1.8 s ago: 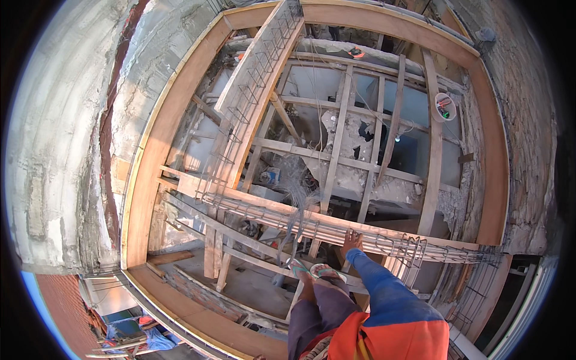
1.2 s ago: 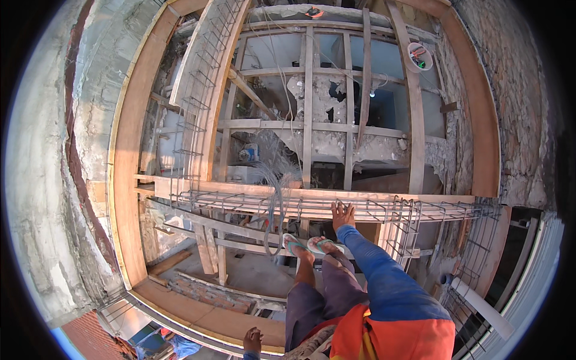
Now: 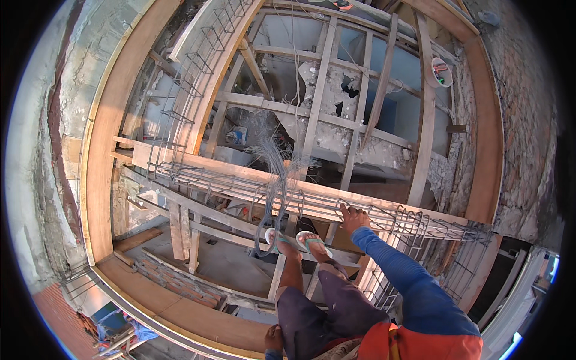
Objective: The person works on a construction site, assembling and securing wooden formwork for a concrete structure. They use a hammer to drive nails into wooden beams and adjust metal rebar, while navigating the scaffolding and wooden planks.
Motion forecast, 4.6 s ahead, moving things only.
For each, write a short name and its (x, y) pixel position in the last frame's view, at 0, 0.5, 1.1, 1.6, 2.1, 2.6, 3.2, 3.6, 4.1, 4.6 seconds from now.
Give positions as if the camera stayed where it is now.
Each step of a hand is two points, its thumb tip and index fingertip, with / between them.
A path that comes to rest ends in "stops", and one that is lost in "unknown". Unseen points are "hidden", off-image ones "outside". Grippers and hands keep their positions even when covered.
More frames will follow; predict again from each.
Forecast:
left hand: (278, 327)/(277, 324) (245, 318)/(247, 314) (225, 310)/(225, 306) (221, 315)/(223, 310) (220, 306)/(223, 303) (215, 309)/(217, 305) (218, 318)/(220, 314) (225, 320)/(226, 316) (232, 325)/(233, 321) (241, 329)/(241, 326)
right hand: (343, 225)/(343, 204) (345, 215)/(342, 204) (335, 220)/(343, 203) (336, 226)/(345, 207) (331, 232)/(344, 206) (331, 230)/(346, 206) (332, 233)/(346, 206) (333, 234)/(346, 207) stops

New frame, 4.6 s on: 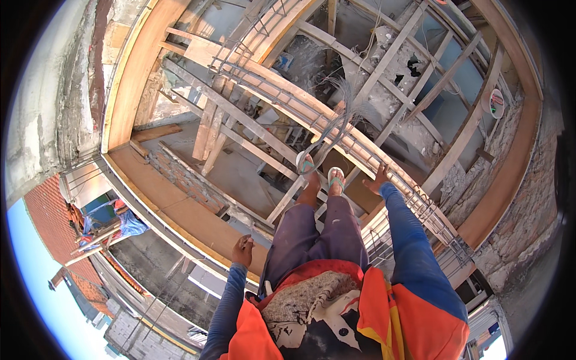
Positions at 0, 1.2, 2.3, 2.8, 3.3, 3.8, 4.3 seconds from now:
left hand: (251, 240)/(250, 237) (269, 261)/(269, 258) unknown
right hand: (364, 182)/(383, 161) (373, 179)/(385, 158) (366, 177)/(380, 165) (370, 181)/(380, 170) (361, 176)/(367, 165) (362, 172)/(369, 162) (317, 144)/(327, 152)

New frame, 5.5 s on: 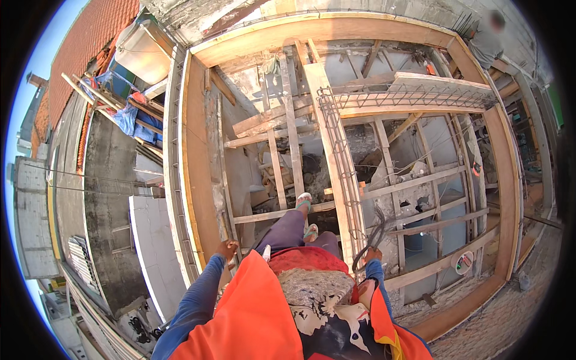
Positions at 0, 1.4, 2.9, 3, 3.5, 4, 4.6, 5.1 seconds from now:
bundle of grey tie wire: (373, 236) (371, 250) (258, 161) (248, 158) (239, 176) (241, 179) (317, 128) (333, 129)
left hand: (236, 245)/(237, 243) (240, 237)/(240, 234) (267, 160)/(263, 158) (256, 161)/(251, 158) (244, 180)/(239, 180) (251, 192)/(236, 188) (324, 141)/(309, 140) (343, 140)/(329, 142)
right hand: (362, 254)/(368, 250) (365, 258)/(368, 262) (342, 173)/(356, 171) (339, 173)/(355, 171) (335, 181)/(350, 178) (340, 185)/(356, 180) (348, 188)/(359, 177) (361, 142)/(362, 142)

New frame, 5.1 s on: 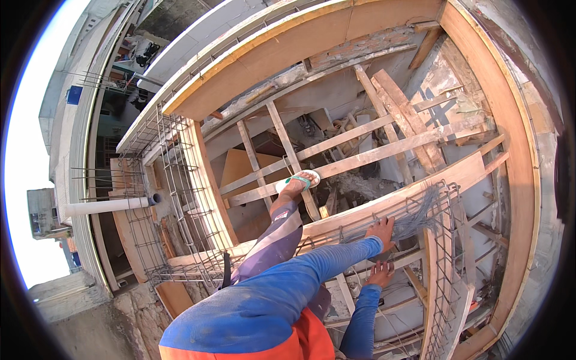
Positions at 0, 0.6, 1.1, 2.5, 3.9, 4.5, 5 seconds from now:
bundle of grey tie wire: (409, 223) (397, 241) (405, 259) (390, 231) (427, 307) (377, 216) (383, 197)
claw hammer with wooden handle: (256, 93) (256, 93) (256, 93) (264, 135) (392, 305) (334, 341) (331, 316)
left hand: (392, 243)/(390, 221) (368, 211)/(370, 210) (283, 108)/(282, 108) (262, 119)/(262, 122) (419, 307)/(418, 305) (363, 238)/(374, 217) (357, 218)/(367, 206)
right hand: (390, 265)/(391, 263) (386, 234)/(394, 249) (393, 254)/(399, 264) (372, 229)/(386, 249) (368, 311)/(378, 299) (327, 341)/(324, 340) (317, 320)/(314, 318)

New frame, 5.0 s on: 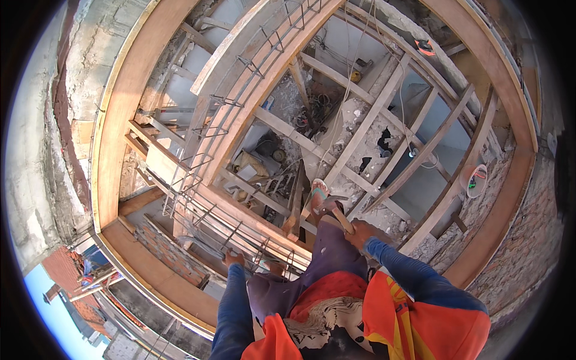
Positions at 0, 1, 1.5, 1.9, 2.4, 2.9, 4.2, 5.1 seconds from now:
bundle of grey tie wire: (214, 247) (218, 257) (200, 254) (199, 252) (202, 252) (214, 243) (181, 201) (415, 87)
claw hammer with wooden handle: (339, 214) (306, 271) (354, 221) (393, 192) (393, 211) (424, 212) (447, 180) (472, 106)
left hand: (239, 252)/(229, 247) (237, 259)/(224, 250) (222, 258)/(221, 253) (227, 258)/(222, 256) (229, 257)/(217, 249) (233, 253)/(217, 245) (185, 218)/(175, 207) (413, 86)/(408, 79)
right hand: (345, 234)/(349, 232) (325, 284)/(325, 281) (357, 239)/(357, 238) (389, 206)/(389, 206) (391, 226)/(392, 225) (416, 225)/(417, 224) (435, 195)/(435, 197) (457, 112)/(448, 111)

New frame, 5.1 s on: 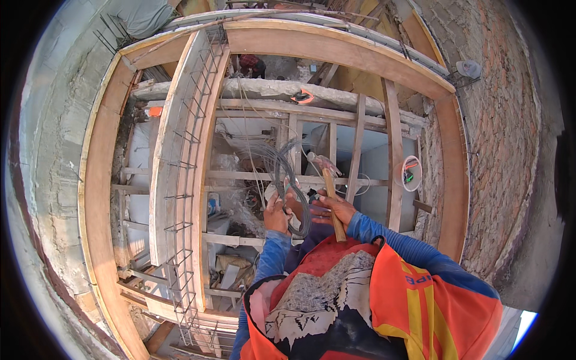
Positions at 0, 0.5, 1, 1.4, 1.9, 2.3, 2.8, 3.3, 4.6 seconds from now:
bundle of grey tie wire: (290, 184) (320, 132) (363, 120) (387, 101) (403, 98) (392, 110) stops
claw hammer with wooden handle: (330, 189) (334, 142) (368, 128) (391, 115) (403, 108) (385, 122) (403, 156) hidden hidden
left hand: (280, 201)/(277, 191) (285, 156)/(283, 154) (200, 117)/(198, 118) (276, 12)/(274, 12) (320, 9)/(313, 4) (315, 16)/(309, 12) (304, 20)/(302, 16) (311, 20)/(308, 14) (274, 38)/(267, 38)
right hand: (323, 198)/(320, 194) (325, 146)/(324, 149) (361, 125)/(358, 128) (385, 110)/(383, 112) (399, 104)/(398, 105) (382, 117)/(381, 120) (397, 149)/(397, 153) (398, 189)/(399, 194) (365, 122)/(363, 127)

